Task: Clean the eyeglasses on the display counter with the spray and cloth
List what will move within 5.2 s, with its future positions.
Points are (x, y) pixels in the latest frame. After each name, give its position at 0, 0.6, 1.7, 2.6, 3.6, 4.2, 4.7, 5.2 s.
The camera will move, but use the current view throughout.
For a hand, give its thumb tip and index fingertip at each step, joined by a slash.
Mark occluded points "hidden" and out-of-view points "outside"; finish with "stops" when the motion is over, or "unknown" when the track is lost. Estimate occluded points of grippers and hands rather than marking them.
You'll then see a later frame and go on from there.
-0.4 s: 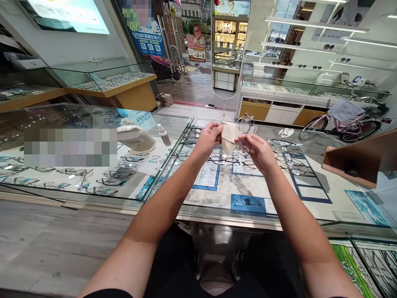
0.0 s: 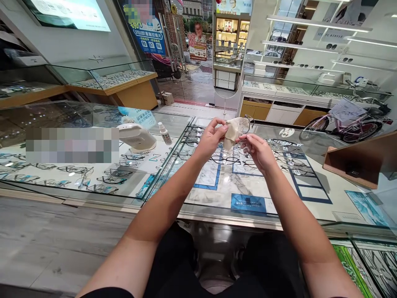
round thin-framed eyeglasses: (244, 137) (239, 141) (236, 144) (235, 146) (236, 146) (236, 146) (246, 137) (252, 132)
cream cleaning cloth: (232, 132) (240, 135) (237, 137) (235, 141) (234, 141) (234, 142) (233, 136) (239, 147)
left hand: (231, 127)/(226, 128) (234, 131)/(228, 127) (232, 126)/(233, 139) (232, 128)/(232, 142) (233, 130)/(233, 144) (238, 135)/(235, 141) (230, 124)/(233, 130) (238, 134)/(241, 139)
right hand: (245, 136)/(240, 139) (238, 142)/(232, 146) (237, 144)/(232, 149) (235, 145)/(230, 151) (236, 145)/(234, 151) (235, 147)/(232, 151) (248, 137)/(244, 140) (256, 132)/(250, 134)

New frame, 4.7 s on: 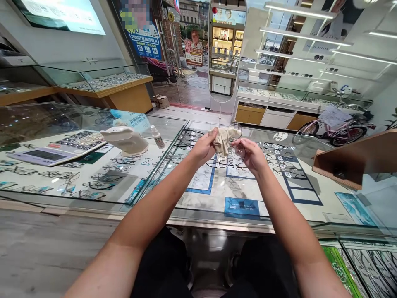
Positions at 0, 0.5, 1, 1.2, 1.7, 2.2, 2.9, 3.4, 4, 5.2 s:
round thin-framed eyeglasses: (238, 141) (243, 136) (237, 138) (235, 138) (234, 139) (237, 139) (243, 137) (234, 158) (234, 155) (232, 145)
cream cleaning cloth: (225, 140) (232, 150) (233, 156) (231, 156) (230, 155) (233, 158) (237, 157) (222, 169) (228, 166) (227, 160)
left hand: (222, 128)/(225, 133) (230, 138)/(234, 143) (234, 142)/(238, 152) (234, 142)/(237, 151) (240, 156)/(238, 152) (235, 144)/(237, 152) (236, 144)/(239, 153) (227, 150)/(226, 165) (232, 154)/(231, 162) (235, 151)/(231, 158)
right hand: (240, 140)/(236, 143) (247, 135)/(242, 138) (238, 139)/(233, 140) (236, 139)/(231, 142) (236, 141)/(232, 142) (237, 140)/(234, 142) (246, 136)/(243, 137) (252, 164)/(245, 165) (248, 148)/(243, 147) (233, 146)/(235, 149)

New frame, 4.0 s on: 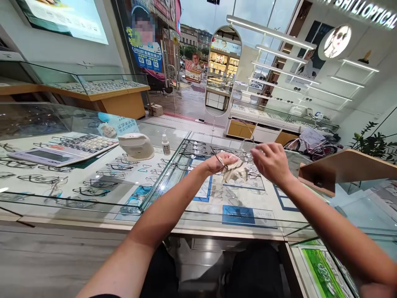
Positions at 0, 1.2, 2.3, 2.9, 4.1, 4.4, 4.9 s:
round thin-framed eyeglasses: (241, 161) (237, 154) (241, 151) (233, 158) (232, 161) stops
cream cleaning cloth: (236, 171) (234, 166) (230, 159) stops
left hand: (241, 160)/(237, 167) (240, 158)/(235, 165) (233, 150)/(230, 157) (232, 147)/(233, 153) (237, 155)/(234, 155) (237, 152)/(232, 157) (235, 154)/(233, 150)
right hand: (252, 156)/(247, 155) (239, 155)/(238, 157) (243, 150)/(242, 152) (235, 158)/(234, 161) (232, 163)/(234, 166) stops

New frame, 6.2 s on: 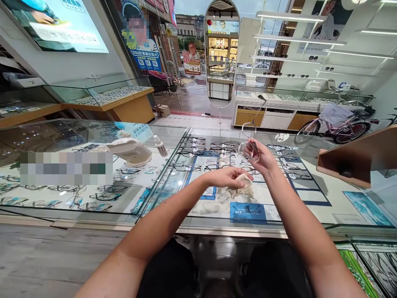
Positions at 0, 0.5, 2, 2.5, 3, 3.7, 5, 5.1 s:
round thin-framed eyeglasses: (246, 141) (253, 139) (251, 141) (246, 139) (242, 145) (232, 146) (248, 71) (248, 72)
cream cleaning cloth: (242, 185) (245, 192) (250, 205) stops
left hand: (249, 188)/(254, 184) (256, 181)/(255, 182) (239, 157)/(240, 153) (230, 148)/(231, 148) (221, 140)/(221, 142) (211, 133)/(211, 137) (202, 66)/(201, 64) (205, 69)/(205, 66)
right hand: (251, 139)/(249, 142) (255, 134)/(254, 138) (253, 136)/(251, 138) (250, 138)/(246, 135) (270, 137)/(262, 140) (255, 138)/(253, 139) (292, 80)/(287, 75) (291, 80)/(286, 75)

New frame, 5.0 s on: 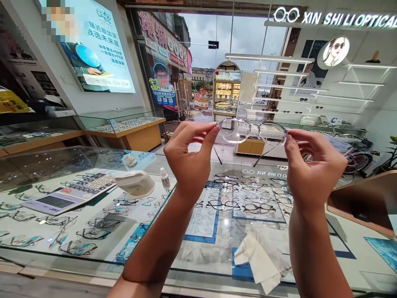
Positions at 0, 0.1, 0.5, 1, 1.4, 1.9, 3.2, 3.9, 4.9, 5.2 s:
left hand: (218, 128)/(217, 127) (220, 129)/(220, 127) (220, 130)/(220, 127) (221, 130)/(220, 127) (224, 131)/(224, 129) (228, 134)/(230, 131) (220, 131)/(220, 129) (224, 132)/(225, 131) stops
right hand: (290, 138)/(286, 132) (289, 137)/(285, 132) (282, 137)/(280, 133) (279, 137)/(278, 134) stops

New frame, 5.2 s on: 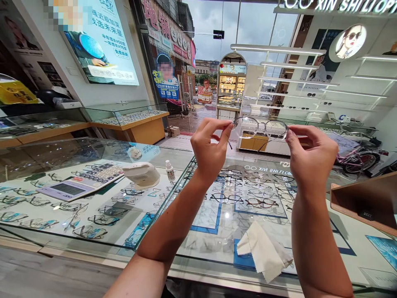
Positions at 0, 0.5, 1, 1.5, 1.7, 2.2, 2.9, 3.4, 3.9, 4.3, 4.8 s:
round thin-framed eyeglasses: (262, 127) (257, 127) (260, 127) (260, 127) (257, 126) (255, 131) (248, 166) (244, 166) (246, 168) (248, 170) (242, 177)
left hand: (233, 125)/(232, 124) (228, 124)/(228, 123) (232, 124)/(232, 122) (231, 124)/(232, 121) (229, 123)/(228, 120) (235, 128)/(230, 129) (226, 166)/(225, 164) (225, 168)/(226, 166) (227, 170)/(229, 167) (228, 170)/(230, 168) (227, 171)/(233, 171)
right hand: (288, 131)/(286, 129) (287, 132)/(284, 130) (286, 132)/(283, 130) (286, 132)/(284, 129) (285, 132)/(283, 130) (283, 134)/(280, 135) (269, 168)/(267, 165) (266, 168)/(264, 165) (267, 167)/(267, 166) (268, 168)/(267, 167) (255, 179)/(252, 180)

